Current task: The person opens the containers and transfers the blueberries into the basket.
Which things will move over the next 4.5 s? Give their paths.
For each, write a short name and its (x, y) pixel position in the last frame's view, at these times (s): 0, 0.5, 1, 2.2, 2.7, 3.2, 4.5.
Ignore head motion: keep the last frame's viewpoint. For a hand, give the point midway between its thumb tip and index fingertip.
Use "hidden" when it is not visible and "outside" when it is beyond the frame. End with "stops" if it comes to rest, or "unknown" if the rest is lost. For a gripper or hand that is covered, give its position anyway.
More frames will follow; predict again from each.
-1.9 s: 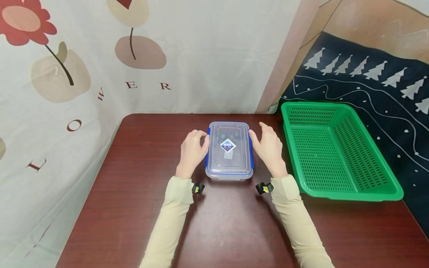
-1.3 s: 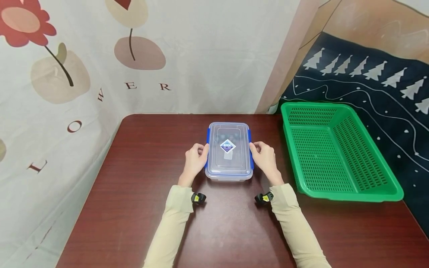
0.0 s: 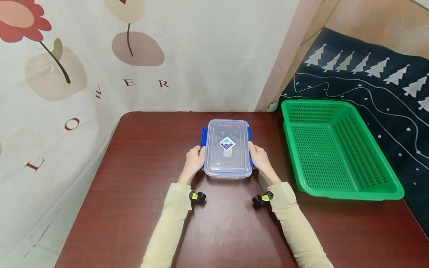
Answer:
clear plastic lid with diamond label: (228, 147) (227, 147) (228, 147) (224, 141) (195, 142) (163, 155) (162, 173)
left hand: (197, 151) (198, 152) (199, 152) (195, 142) (164, 144) (132, 155) (135, 174)
right hand: (242, 146) (244, 147) (246, 149) (241, 140) (213, 140) (179, 156) (173, 177)

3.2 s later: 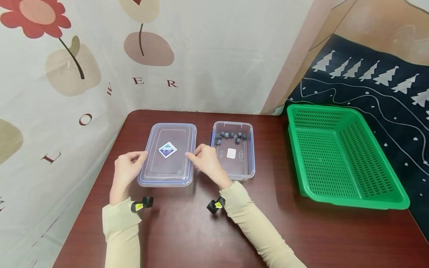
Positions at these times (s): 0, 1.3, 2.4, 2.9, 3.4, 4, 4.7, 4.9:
clear plastic lid with diamond label: (169, 153) (166, 171) stops
blueberry: (219, 142) (219, 142) (219, 142) (219, 142) (219, 142) (219, 145) (225, 132) (232, 127)
left hand: (139, 153) (140, 171) (195, 146) (205, 147) stops
right hand: (184, 155) (177, 176) (211, 133) (215, 139) (213, 142) (213, 145) (220, 132) (226, 127)

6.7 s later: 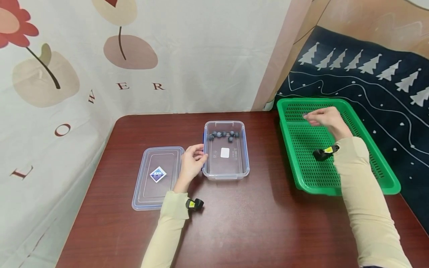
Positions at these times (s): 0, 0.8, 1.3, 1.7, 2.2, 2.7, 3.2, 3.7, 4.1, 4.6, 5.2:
blueberry: (306, 117) (290, 124) stops
right hand: (298, 116) (294, 113) (270, 105) (248, 107) (221, 117) (207, 129) (205, 135) (205, 138) (206, 141) (205, 146) (207, 140)

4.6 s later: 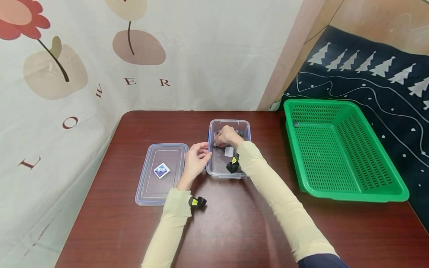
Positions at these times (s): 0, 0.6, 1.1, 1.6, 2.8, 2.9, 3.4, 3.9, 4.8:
blueberry: (215, 144) (218, 140) (231, 126) (251, 116) (309, 121) (310, 121) (297, 133) stops
right hand: (209, 144) (212, 139) (225, 125) (247, 116) (302, 118) (303, 119) (302, 117) (288, 106) (236, 110)

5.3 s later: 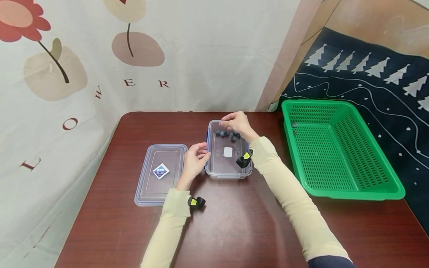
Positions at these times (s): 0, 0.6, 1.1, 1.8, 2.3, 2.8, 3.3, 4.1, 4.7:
blueberry: (222, 134) (222, 134) (222, 134) (219, 137) (217, 139) (215, 140) (220, 131) (245, 114) (271, 112)
right hand: (216, 122) (212, 129) (215, 130) (212, 136) (209, 139) (209, 140) (215, 130) (241, 114) (267, 112)

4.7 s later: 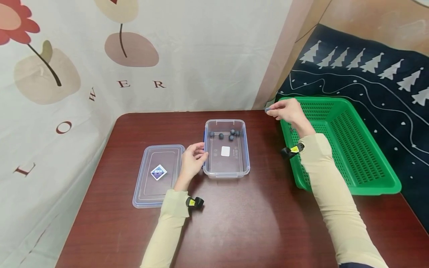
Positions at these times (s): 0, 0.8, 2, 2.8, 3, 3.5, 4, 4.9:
blueberry: (267, 110) (302, 119) (298, 137) stops
right hand: (264, 111) (297, 118) (302, 124) (273, 107) (261, 107) (231, 116) (216, 123) (215, 133)

